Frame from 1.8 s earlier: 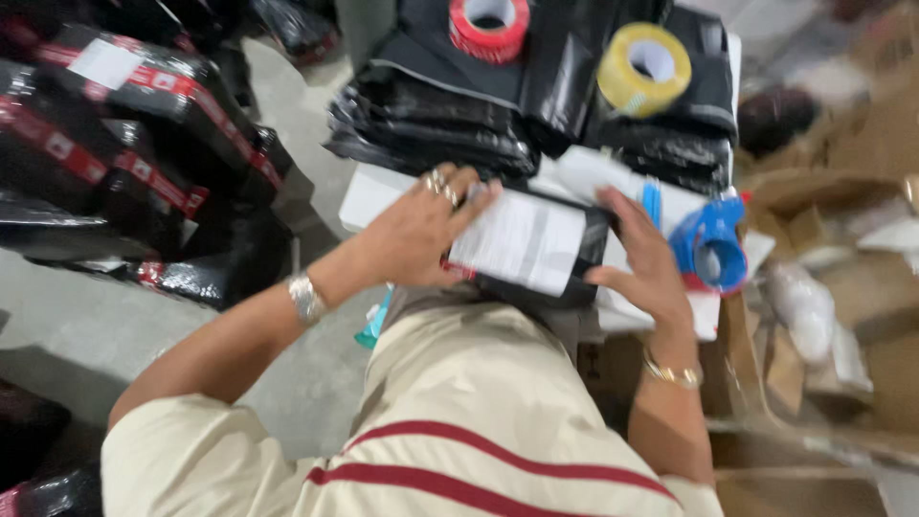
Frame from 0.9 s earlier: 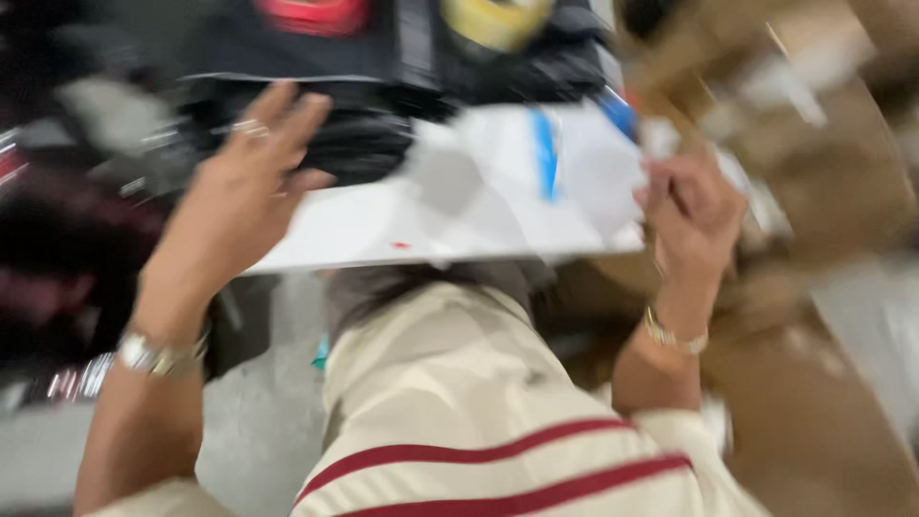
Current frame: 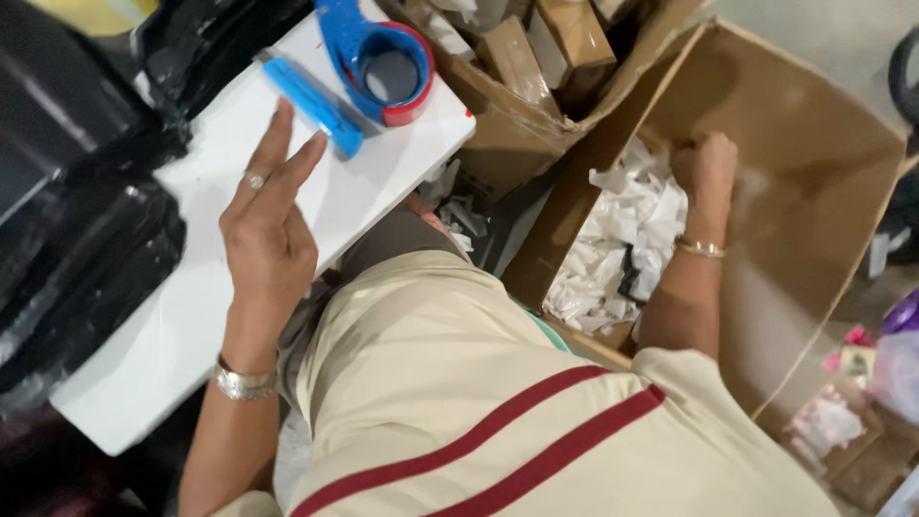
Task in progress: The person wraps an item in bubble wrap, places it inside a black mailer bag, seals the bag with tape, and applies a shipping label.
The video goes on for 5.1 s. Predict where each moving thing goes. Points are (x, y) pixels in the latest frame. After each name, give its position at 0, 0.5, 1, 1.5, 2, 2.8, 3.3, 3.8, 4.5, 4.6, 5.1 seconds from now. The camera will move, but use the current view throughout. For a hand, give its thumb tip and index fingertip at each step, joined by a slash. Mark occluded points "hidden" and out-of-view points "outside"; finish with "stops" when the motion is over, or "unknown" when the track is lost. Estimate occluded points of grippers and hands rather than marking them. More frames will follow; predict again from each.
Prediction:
white label backing paper: (649, 167) (669, 111) (655, 120) (673, 95) hidden hidden hidden hidden hidden hidden hidden
bubble-wrapped item: hidden hidden hidden hidden hidden outside (205, 233) (121, 363) (151, 326) stops
white shipping label: hidden hidden hidden hidden hidden hidden (184, 218) (137, 339) (155, 310) stops
blue utility knife: (310, 103) (310, 103) (310, 103) (310, 103) (310, 103) (310, 103) (310, 103) (274, 122) (213, 316) (207, 335) (153, 384)
left hand: (279, 192)/(318, 135) (298, 199)/(263, 149) (327, 204)/(320, 152) (334, 204)/(325, 155) (333, 203)/(322, 156) (335, 205)/(324, 168) (75, 316)/(100, 246) (140, 382)/(55, 363) (208, 382)/(196, 381) (207, 383)/(192, 378) (211, 384)/(185, 365)
right hand: (683, 141)/(685, 141) (709, 133)/(719, 130) (707, 134)/(705, 124) (700, 121)/(698, 114) (685, 36)/(690, 62) outside (318, 194)/(251, 138) (296, 164)/(236, 114) (236, 297)/(204, 307) (232, 301)/(206, 318) (235, 313)/(197, 334)

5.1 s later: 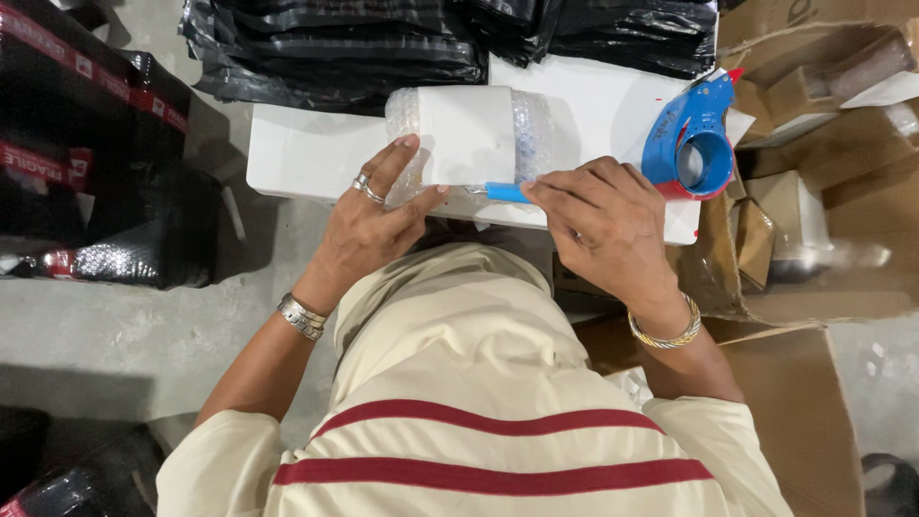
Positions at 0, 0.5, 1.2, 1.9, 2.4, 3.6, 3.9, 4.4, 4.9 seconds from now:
bubble-wrapped item: (468, 144) (466, 150) (472, 155) (487, 184) (509, 210) (454, 189) (512, 175) (537, 159) (542, 156)
white shipping label: (467, 135) (464, 133) (467, 134) (557, 129) (694, 32) (578, 194) hidden hidden hidden
blue utility knife: (517, 192) (644, 153) (620, 97) stops
left hand: (417, 211)/(444, 186) (417, 206)/(434, 166) (427, 202)/(444, 174) (424, 221)/(465, 205) (421, 228)/(443, 223) (380, 226)/(410, 198) (456, 226)/(492, 187) (608, 2)/outside outside
right hand: (551, 201)/(529, 188) (650, 173)/(657, 152) (468, 194)/(459, 94) (538, 175)/(524, 94) outside (593, 145)/(588, 129) (586, 188)/(577, 139) (578, 184)/(595, 145) (579, 182)/(597, 139)

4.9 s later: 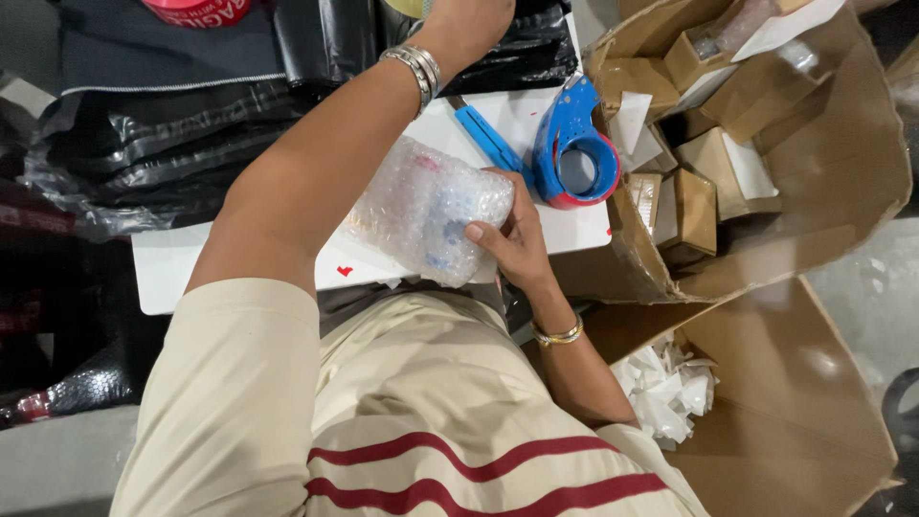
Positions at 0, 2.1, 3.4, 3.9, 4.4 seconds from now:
bubble-wrapped item: (428, 210) (438, 202) (491, 241) (494, 231) (469, 258)
black mailer bag: hidden hidden (371, 143) (341, 178) (327, 192)
right hand: (469, 228)/(480, 177) (513, 228)/(509, 177) (526, 297)/(567, 243) (533, 300)/(575, 250) (513, 315)/(546, 257)

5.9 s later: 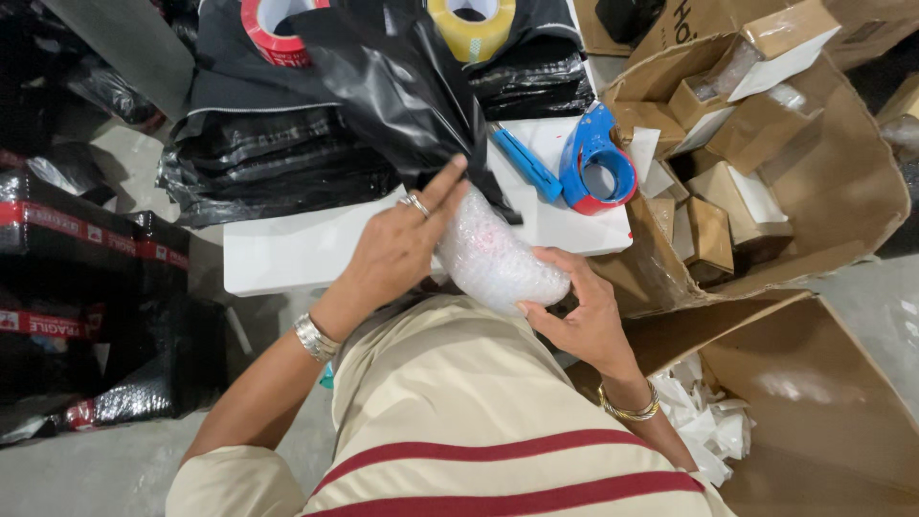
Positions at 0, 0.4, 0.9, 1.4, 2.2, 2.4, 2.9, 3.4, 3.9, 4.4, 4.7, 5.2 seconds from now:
bubble-wrapped item: (495, 256) (525, 233) (513, 231) (461, 247) (436, 231) (437, 238) (424, 256) (420, 262) (434, 297) (441, 280) (432, 196) hidden
black mailer bag: (402, 101) (398, 102) (395, 104) (376, 122) (385, 129) (389, 135) (385, 171) (388, 179) (401, 214) (404, 213) (418, 273) (400, 128)
left hand: (430, 222)/(457, 180) (430, 242)/(468, 184) (438, 238)/(467, 196) (402, 241)/(402, 214) (411, 261)/(407, 230) (410, 264)/(406, 240) (398, 266)/(392, 259) (357, 268)/(326, 240) (364, 319)/(347, 277) (358, 310)/(354, 257) (316, 186)/(342, 127) (162, 111)/outside
right hand: (525, 306)/(541, 253) (568, 257)/(570, 224) (544, 255)/(550, 223) (516, 258)/(498, 226) (503, 221)/(512, 188) (493, 210)/(484, 196) (491, 245)/(488, 224) (477, 250)/(473, 224) (492, 283)/(495, 280) (516, 286)/(529, 296) (543, 153)/(548, 178) (622, 32)/(610, 90)

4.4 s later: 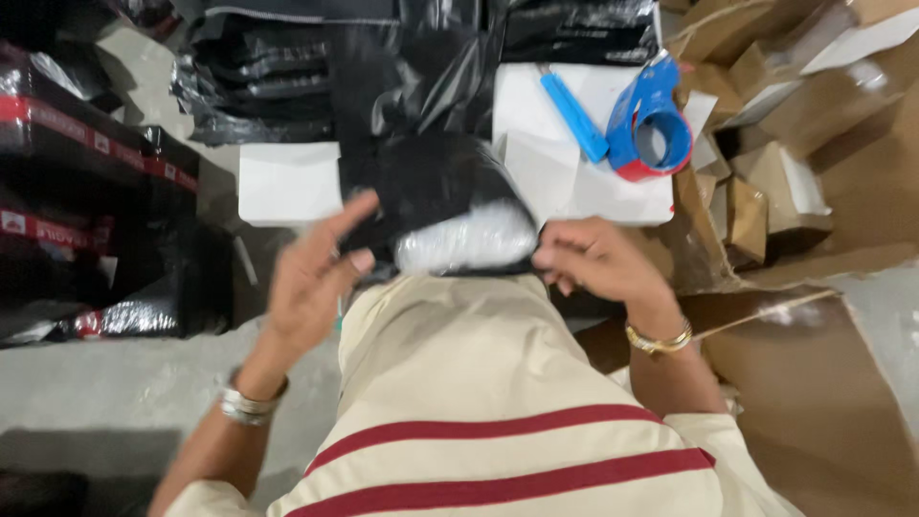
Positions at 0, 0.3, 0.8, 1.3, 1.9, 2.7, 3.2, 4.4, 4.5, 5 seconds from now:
bubble-wrapped item: (462, 237) (472, 140) hidden hidden hidden hidden hidden hidden hidden hidden
black mailer bag: (431, 158) (444, 227) (457, 44) (439, 12) (445, 138) (439, 173) (436, 173) (445, 168) (445, 168) (439, 152)
left hand: (370, 259)/(372, 201) (344, 109)/(379, 40) outside outside (375, 250)/(390, 248) (382, 263)/(362, 246) (372, 274)/(356, 257) (355, 248)/(355, 213) (360, 232)/(380, 195) (360, 218)/(396, 196)
right hand: (540, 253)/(551, 265) (603, 106)/(604, 137) outside/(718, 30) unknown

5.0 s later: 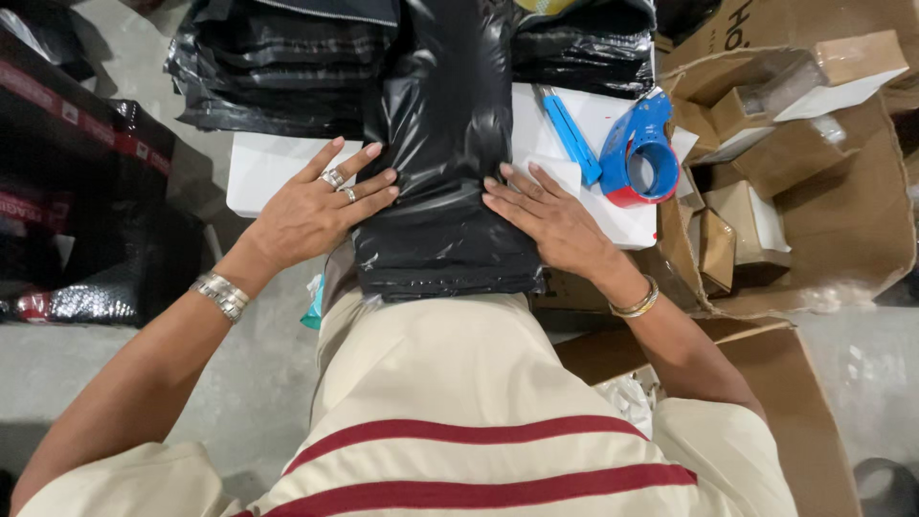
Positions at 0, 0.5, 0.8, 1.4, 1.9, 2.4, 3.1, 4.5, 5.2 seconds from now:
black mailer bag: (445, 151) (438, 172) (424, 172) (405, 166) (409, 173) (403, 166) (445, 150) (454, 127) (454, 157)
left hand: (357, 208)/(396, 190) (350, 208)/(350, 225) (341, 166)/(333, 227) (345, 169)/(335, 218) (388, 111)/(335, 102) (340, 67)/(323, 89) (399, 68)/(394, 8) (403, 110)/(385, 83) (403, 128)/(361, 81)
right hand: (529, 222)/(487, 195) (544, 184)/(540, 178) (502, 151)/(526, 184) (404, 167)/(419, 94) (411, 169)/(424, 97) (411, 174)/(424, 102) (551, 204)/(534, 87) (496, 122)/(522, 109) (501, 127)/(513, 145)

